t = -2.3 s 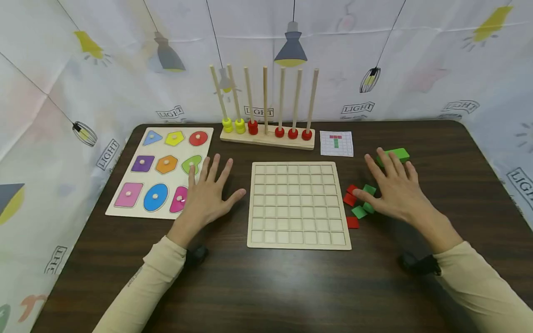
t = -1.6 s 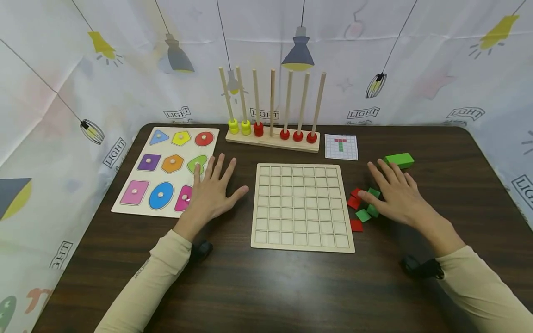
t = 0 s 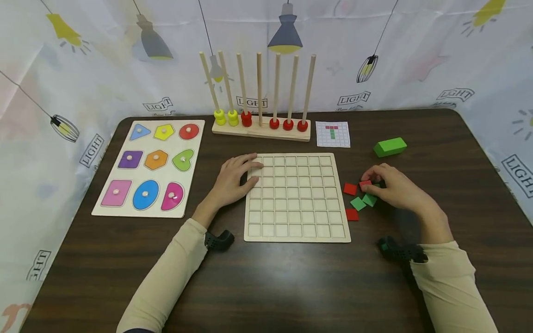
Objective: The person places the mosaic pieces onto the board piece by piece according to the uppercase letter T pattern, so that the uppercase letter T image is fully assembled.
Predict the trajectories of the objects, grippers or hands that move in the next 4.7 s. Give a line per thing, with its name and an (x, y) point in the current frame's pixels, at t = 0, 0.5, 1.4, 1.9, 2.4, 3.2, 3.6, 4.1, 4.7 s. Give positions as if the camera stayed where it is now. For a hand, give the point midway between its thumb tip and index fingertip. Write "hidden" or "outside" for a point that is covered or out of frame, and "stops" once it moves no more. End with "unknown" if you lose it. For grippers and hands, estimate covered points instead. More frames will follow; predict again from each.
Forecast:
red square tile: (365, 184) (357, 176) (316, 168) (288, 167) (280, 171) stops
right hand: (368, 184) (366, 171) (326, 165) (300, 163) (290, 166) (303, 163) (325, 167) (350, 173) (356, 189)

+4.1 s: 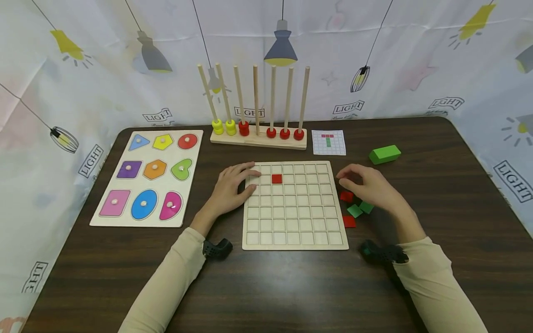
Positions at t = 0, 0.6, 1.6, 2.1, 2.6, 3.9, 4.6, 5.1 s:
red square tile: (346, 197) (347, 196) (346, 188) (334, 183) (321, 178) (292, 177) (288, 178) (288, 179)
right hand: (345, 179) (352, 195) (353, 186) (342, 179) (330, 175) (300, 172) (297, 172) (315, 172)

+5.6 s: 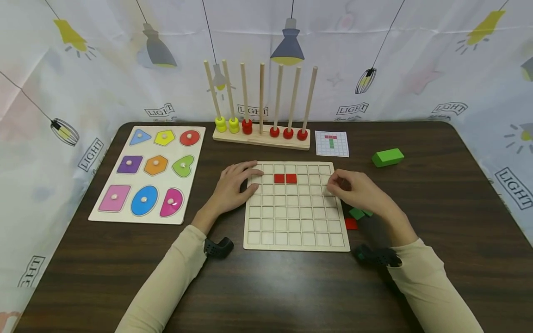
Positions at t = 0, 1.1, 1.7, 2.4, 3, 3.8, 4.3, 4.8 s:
red square tile: (351, 224) (351, 223) (355, 212) (332, 195) (319, 186) (305, 178) (302, 179) (302, 174)
right hand: (335, 187) (357, 223) (359, 211) (341, 193) (329, 183) (315, 175) (314, 175) (330, 171)

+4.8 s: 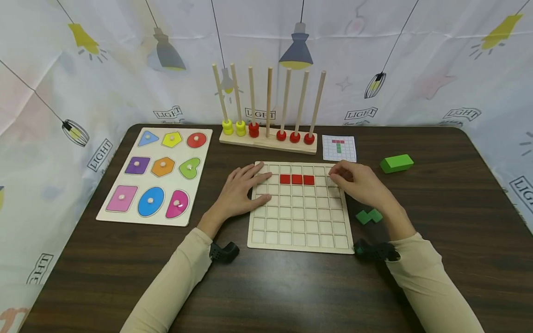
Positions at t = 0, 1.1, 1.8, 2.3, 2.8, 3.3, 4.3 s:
green square tile: hidden (381, 206) (386, 211) (389, 213) (389, 205) (374, 198) (343, 189)
right hand: (337, 176) (387, 200) (388, 209) (390, 212) (388, 203) (375, 197) (351, 184)

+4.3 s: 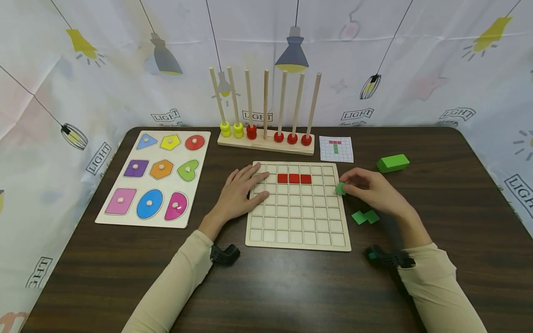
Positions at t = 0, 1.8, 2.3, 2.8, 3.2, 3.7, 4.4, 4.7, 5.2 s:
green square tile: (340, 189) (298, 188) stops
right hand: (348, 184) (310, 184) (305, 184) (307, 183) (318, 182) (337, 183) (365, 192) (372, 208) (371, 207)

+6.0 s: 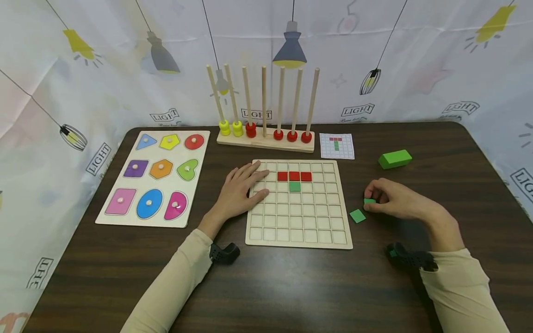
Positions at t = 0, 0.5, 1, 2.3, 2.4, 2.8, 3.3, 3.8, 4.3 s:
green square tile: (370, 202) (359, 189) (332, 187) (297, 196) stops
right hand: (371, 201) (365, 186) (341, 184) (307, 192) (307, 192) (306, 193) (305, 193) (319, 191) (334, 193)

